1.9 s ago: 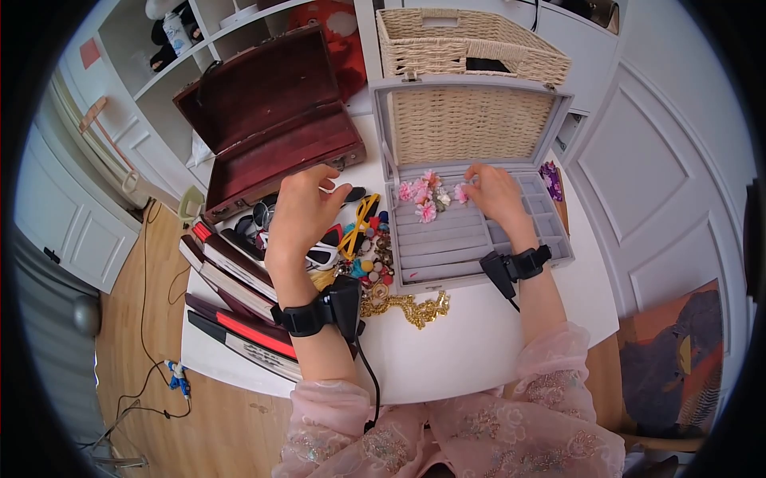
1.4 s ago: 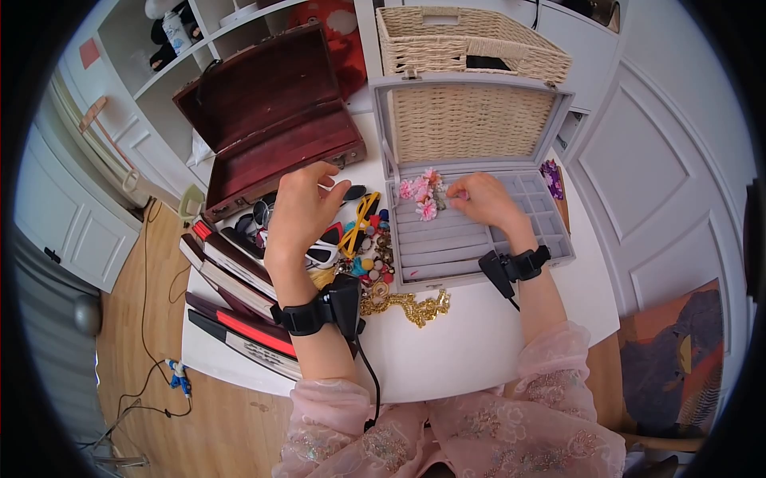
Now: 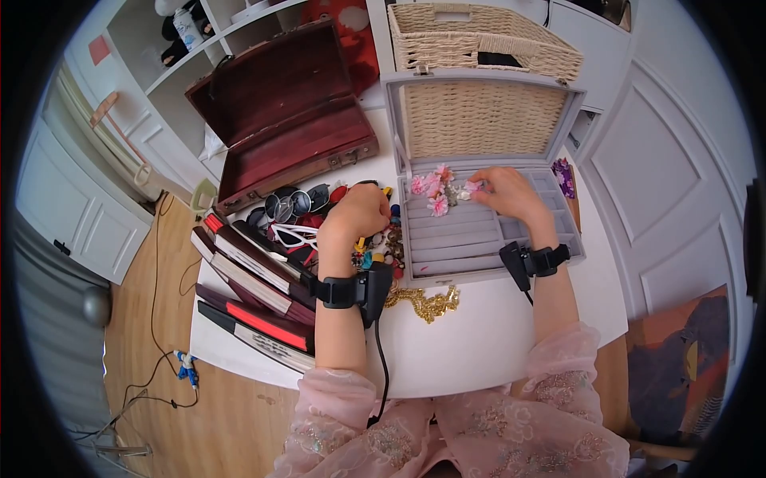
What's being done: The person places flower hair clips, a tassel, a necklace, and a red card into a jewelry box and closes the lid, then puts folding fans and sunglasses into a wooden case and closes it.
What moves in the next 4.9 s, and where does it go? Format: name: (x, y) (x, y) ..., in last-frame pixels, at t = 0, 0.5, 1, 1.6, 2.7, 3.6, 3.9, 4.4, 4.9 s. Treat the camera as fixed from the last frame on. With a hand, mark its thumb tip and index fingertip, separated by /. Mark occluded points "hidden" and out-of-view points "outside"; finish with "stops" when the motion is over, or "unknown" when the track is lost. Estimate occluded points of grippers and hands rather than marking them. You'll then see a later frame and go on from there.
yellow ball hair clip: (377, 258) (377, 258) (377, 258) (377, 258) (383, 259) (426, 193) (426, 187) stops
left hand: (383, 222)/(385, 216) (380, 218)/(379, 210) (370, 222)/(364, 216) (357, 213)/(352, 208) (389, 261)/(379, 254) (426, 199)/(429, 181) (427, 191)/(429, 175) (423, 190)/(423, 174) (421, 186)/(428, 171)
right hand: (477, 196)/(477, 181) (478, 194)/(478, 179) (479, 197)/(481, 183) (477, 198)/(479, 183) (480, 193)/(481, 179) (443, 204)/(439, 187) (448, 198)/(442, 181) (447, 191)/(441, 173) (447, 183)/(446, 178)

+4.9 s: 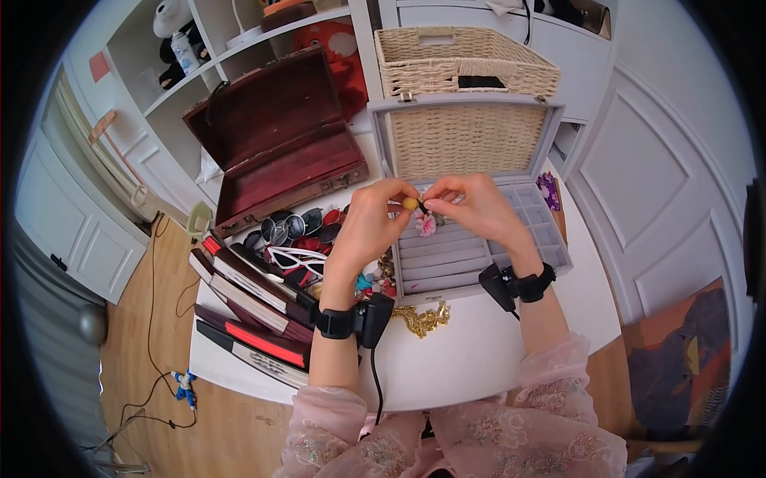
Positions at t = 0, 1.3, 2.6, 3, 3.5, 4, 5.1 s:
yellow ball hair clip: (410, 203) (421, 183) (433, 187) (435, 183) (436, 183) (432, 190) (428, 194)
left hand: (407, 208)/(413, 193) (419, 192)/(414, 177) (422, 193)/(422, 187) (429, 196)/(426, 201) (428, 196)/(427, 203) (423, 198)/(417, 197) (418, 206)/(411, 206)
right hand: (431, 204)/(431, 199) (433, 183)/(430, 180) (438, 186)/(435, 180) (436, 187)/(433, 182) (434, 188)/(430, 184) (431, 193)/(427, 188) (429, 195)/(425, 190)

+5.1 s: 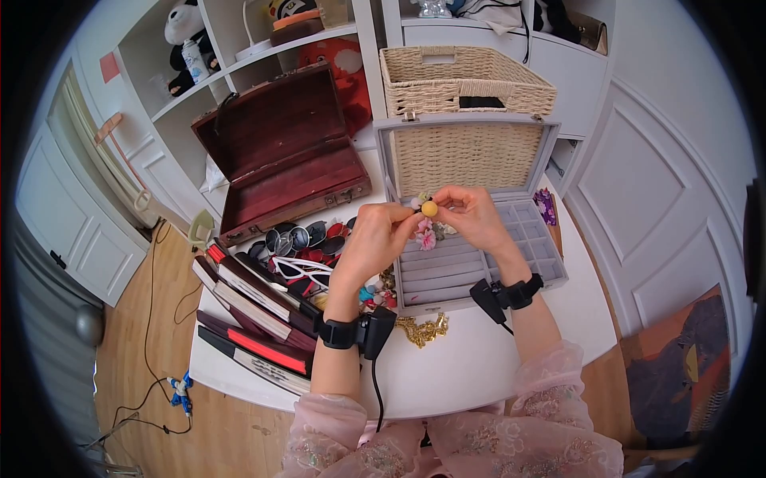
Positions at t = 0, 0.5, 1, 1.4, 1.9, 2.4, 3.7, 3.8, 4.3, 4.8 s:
yellow ball hair clip: (429, 209) (428, 209) (428, 208) (425, 209) (425, 224) (424, 225) (426, 229) (427, 228) (433, 225) (455, 235)
gray and pale green hair clip: (419, 201) (418, 200) (419, 196) (446, 172) (448, 228) (450, 229) hidden hidden hidden (448, 229)
left hand: (420, 220)/(413, 220) (416, 219)/(413, 218) (418, 219)/(414, 217) (416, 220)/(411, 218) (415, 230)/(405, 232) (414, 231)/(404, 231) (417, 236)/(411, 230) (417, 235)/(412, 230) (423, 232)/(415, 228) (384, 221)/(380, 217)
right hand: (429, 210)/(426, 205) (426, 208)/(423, 202) (430, 205)/(427, 199) (451, 186)/(452, 183) (460, 238)/(459, 238) (473, 230)/(473, 229) (441, 218)/(436, 210) (439, 223)/(434, 214) (442, 223)/(440, 217) (467, 230)/(468, 230)

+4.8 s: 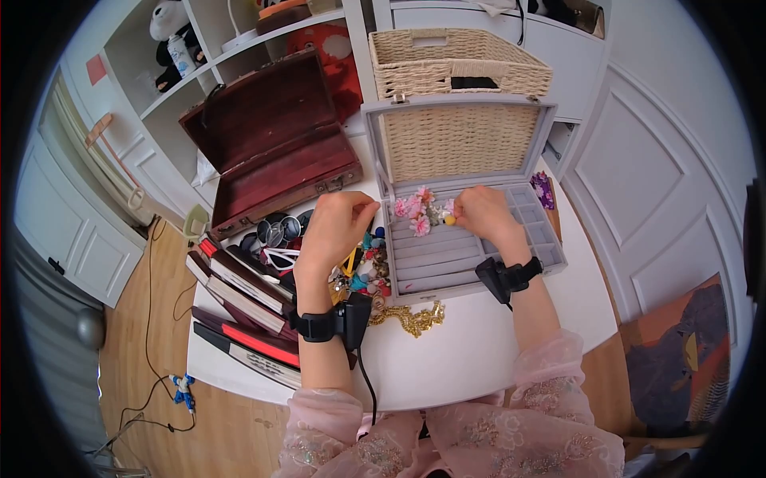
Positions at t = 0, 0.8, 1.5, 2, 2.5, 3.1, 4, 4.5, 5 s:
red and turquoise tassel ornament: hidden hidden hidden (400, 201) (404, 226) (411, 241) (402, 226) (401, 230) (408, 233)
left hand: (374, 207)/(370, 203) (362, 247)/(355, 241) (363, 247)/(360, 241) (384, 213)/(379, 211) (400, 209)/(398, 184) (398, 238)/(396, 226) (364, 233)/(362, 225) (373, 248)/(373, 240) (373, 246)/(371, 239)
right hand: (462, 215)/(463, 215) (466, 224)/(468, 213) (465, 228)/(468, 213) (427, 217)/(428, 211) (420, 219)/(421, 213) (424, 227)/(428, 224) (419, 238)/(417, 231) (416, 247)/(407, 235) (431, 231)/(422, 220)

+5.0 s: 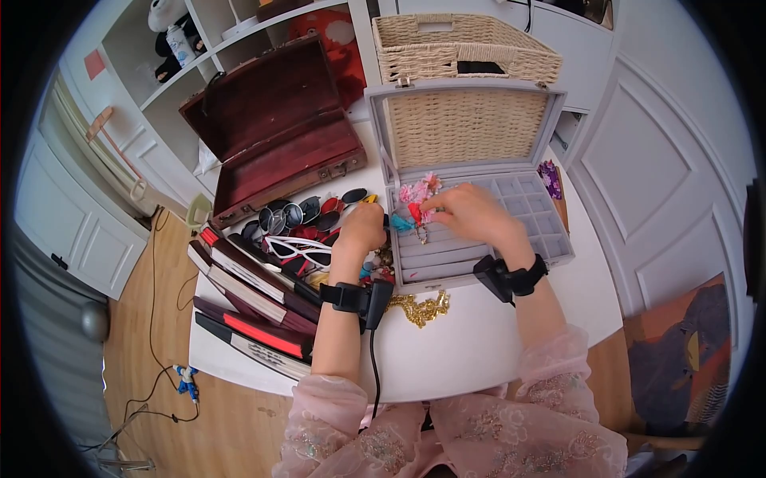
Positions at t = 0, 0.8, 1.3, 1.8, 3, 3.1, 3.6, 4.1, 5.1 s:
turquoise bead hair clip: hidden (413, 206) (421, 205) (426, 206) hidden hidden hidden hidden (446, 222)
left hand: (377, 234)/(375, 226) (405, 202)/(405, 202) (406, 204)/(411, 196) (416, 209)/(416, 200) (397, 217)/(390, 214) (396, 219)/(388, 215) (392, 225)/(385, 217) stops
right hand: (436, 219)/(427, 207) (427, 211)/(424, 199) (434, 201)/(433, 195) (436, 197)/(435, 192) (456, 217)/(456, 216) (459, 217)/(459, 218) (456, 216)/(460, 216) (443, 219)/(453, 215) (453, 216)/(463, 214)

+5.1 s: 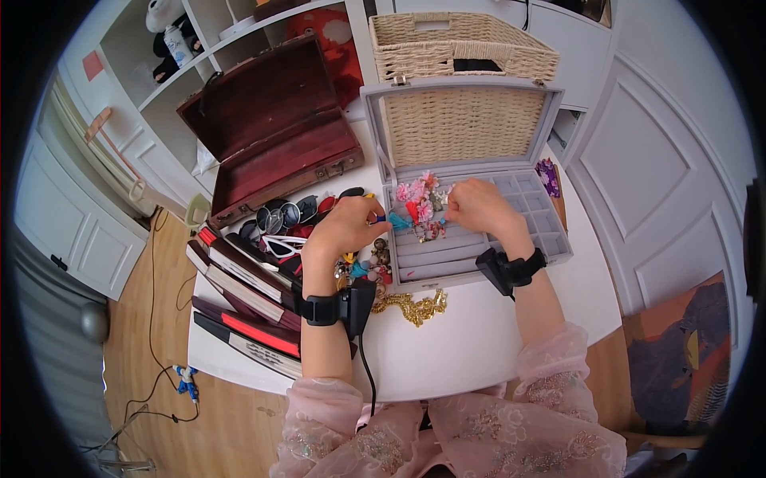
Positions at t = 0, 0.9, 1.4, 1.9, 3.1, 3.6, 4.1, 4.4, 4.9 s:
olive bead hair clip: (379, 244) hidden hidden hidden (408, 206) (412, 211) (416, 212) (426, 215) (452, 227)
left hand: (387, 228)/(376, 218) (378, 249)/(376, 237) (372, 247)/(374, 240) (372, 243)/(368, 232) (405, 215)/(403, 201) (409, 219)/(408, 203) (410, 220)/(409, 207) (412, 215)/(407, 207) (404, 214)/(400, 208)
right hand: (450, 214)/(461, 213) (452, 212)/(459, 212) (441, 213)/(450, 209) (458, 220)/(463, 218) (422, 203)/(425, 198) (424, 204)/(427, 202) (428, 207)/(431, 204) (436, 209)/(441, 205) (462, 216)/(464, 213)

